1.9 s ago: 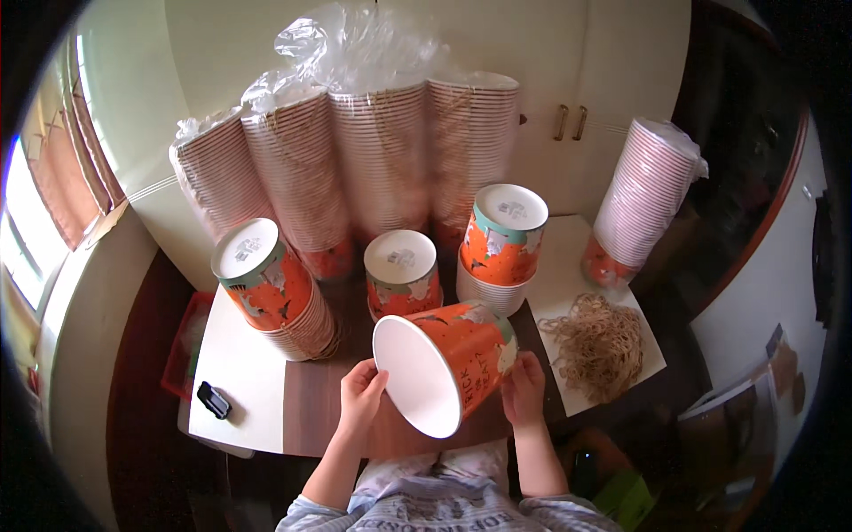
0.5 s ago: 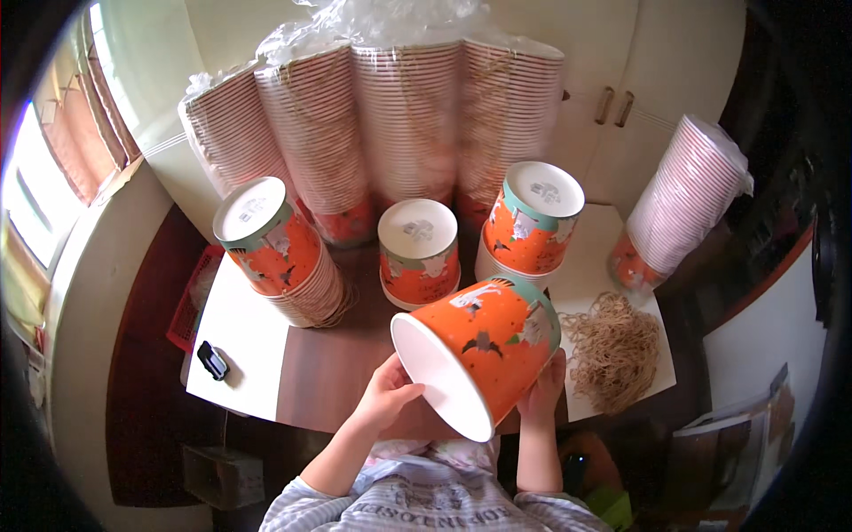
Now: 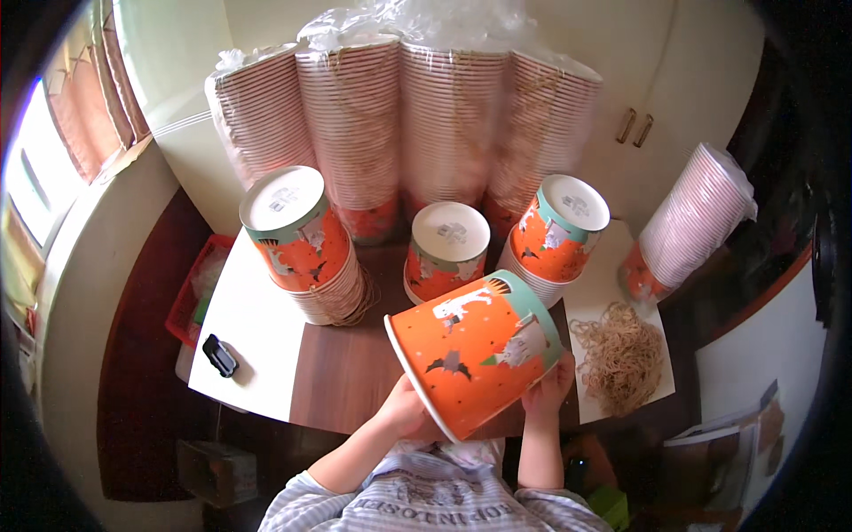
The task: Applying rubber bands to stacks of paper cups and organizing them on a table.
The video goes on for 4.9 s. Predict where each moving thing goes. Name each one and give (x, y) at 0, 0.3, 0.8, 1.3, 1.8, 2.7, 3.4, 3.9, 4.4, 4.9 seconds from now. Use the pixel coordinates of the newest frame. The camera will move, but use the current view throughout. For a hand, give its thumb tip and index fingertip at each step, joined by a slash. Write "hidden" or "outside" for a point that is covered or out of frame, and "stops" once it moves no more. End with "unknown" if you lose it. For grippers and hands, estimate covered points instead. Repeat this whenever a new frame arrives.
orange printed paper bucket: (471, 355) (396, 356) (377, 374) (444, 348) (464, 369) (457, 379) (461, 377) (463, 377) stops
left hand: (444, 377)/(450, 360) (434, 381)/(449, 367) (406, 393)/(431, 385) (428, 374)/(455, 363) (414, 385)/(413, 370) (469, 427)/(464, 391) (483, 447)/(502, 381) (485, 443)/(503, 379) (459, 398)/(458, 367) (363, 386)/(356, 369)
right hand: (549, 369)/(548, 356) (506, 381)/(513, 359) (447, 401)/(447, 387) (462, 388)/(474, 349) (541, 355)/(543, 340) (531, 371)/(523, 340) (517, 390)/(513, 370) (513, 382)/(514, 378) (551, 364)/(552, 360) (581, 364)/(577, 360)

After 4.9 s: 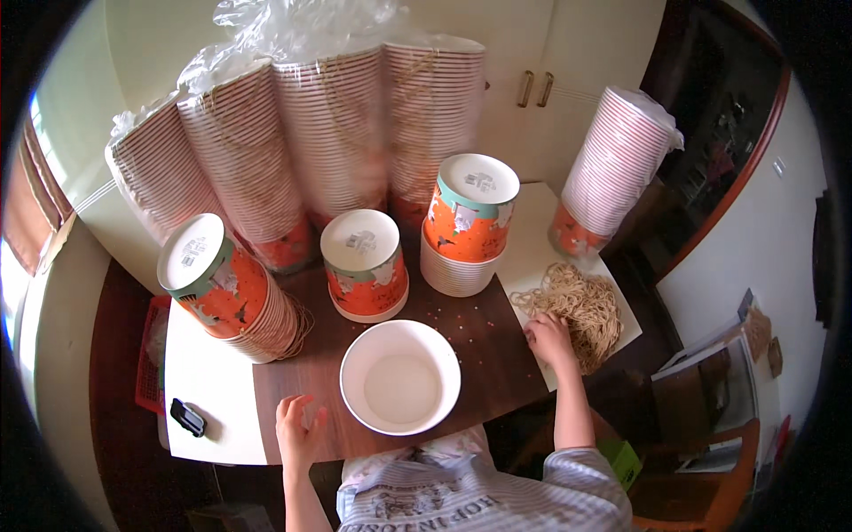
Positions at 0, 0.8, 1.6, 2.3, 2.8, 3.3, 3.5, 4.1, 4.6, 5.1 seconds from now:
piece of tan twine: hidden (528, 305) (414, 356) (396, 365) (393, 366) (394, 372) (396, 371) (393, 372) (393, 373) (386, 380)
left hand: (321, 412)/(309, 398) (343, 412)/(333, 400) (359, 386)/(360, 377) (361, 383)/(363, 382) (356, 394)/(350, 391) (351, 407)/(351, 398) (352, 404)/(351, 393) (352, 402)/(352, 391) (355, 406)/(355, 392) (341, 408)/(343, 406)
right hand: (535, 333)/(530, 330) (529, 303)/(532, 300) (392, 370)/(390, 363) (373, 385)/(370, 376) (372, 384)/(366, 378) (369, 390)/(365, 386) (371, 386)/(368, 384) (371, 389)/(373, 386) stops

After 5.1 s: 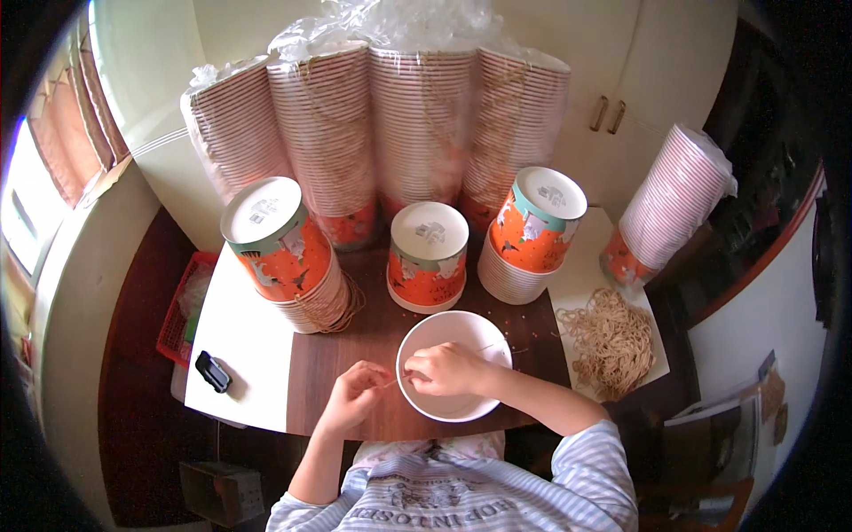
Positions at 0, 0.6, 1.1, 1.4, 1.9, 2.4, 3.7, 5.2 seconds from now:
piece of tan twine: (429, 370) (423, 368) (416, 368) (412, 370) (407, 366) (404, 370) stops
left hand: (378, 390)/(381, 388) (405, 377)/(405, 370) (400, 375)/(403, 373) (391, 369)/(391, 371) (394, 375)/(390, 365) (383, 385)/(378, 364) (387, 380)/(385, 361) (387, 375)/(386, 370)

